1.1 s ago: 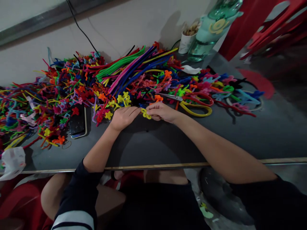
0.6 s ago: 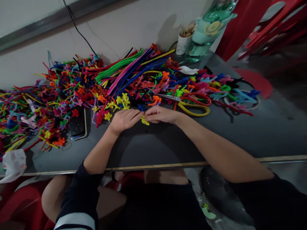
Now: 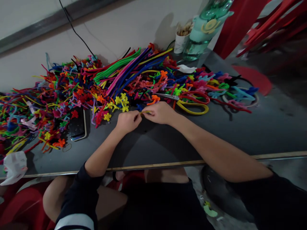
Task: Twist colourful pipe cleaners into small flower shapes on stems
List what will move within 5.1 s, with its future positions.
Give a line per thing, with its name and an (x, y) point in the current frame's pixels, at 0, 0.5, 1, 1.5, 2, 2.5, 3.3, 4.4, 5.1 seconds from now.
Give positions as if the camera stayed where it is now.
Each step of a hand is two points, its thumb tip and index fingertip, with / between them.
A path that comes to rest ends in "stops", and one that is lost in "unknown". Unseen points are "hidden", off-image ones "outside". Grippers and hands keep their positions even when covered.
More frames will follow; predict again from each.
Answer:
yellow pipe cleaner flower: (143, 114) (142, 111) (143, 113) (142, 115) (141, 113) (142, 112) (138, 109) (139, 106) (142, 116)
left hand: (138, 114)/(136, 120) (135, 110)/(137, 107) (138, 112)/(138, 113) (138, 112)/(139, 117) (137, 111)/(138, 114) (139, 111)/(140, 112) (135, 106)/(136, 108) (139, 106)/(137, 107) (136, 115)/(140, 115)
right hand: (144, 114)/(143, 115) (143, 111)/(145, 115) (143, 114)/(143, 116) (141, 114)/(141, 116) (141, 113)/(141, 116) (141, 111)/(140, 114) (146, 105)/(141, 102) (142, 109)/(139, 109) (141, 115)/(143, 117)

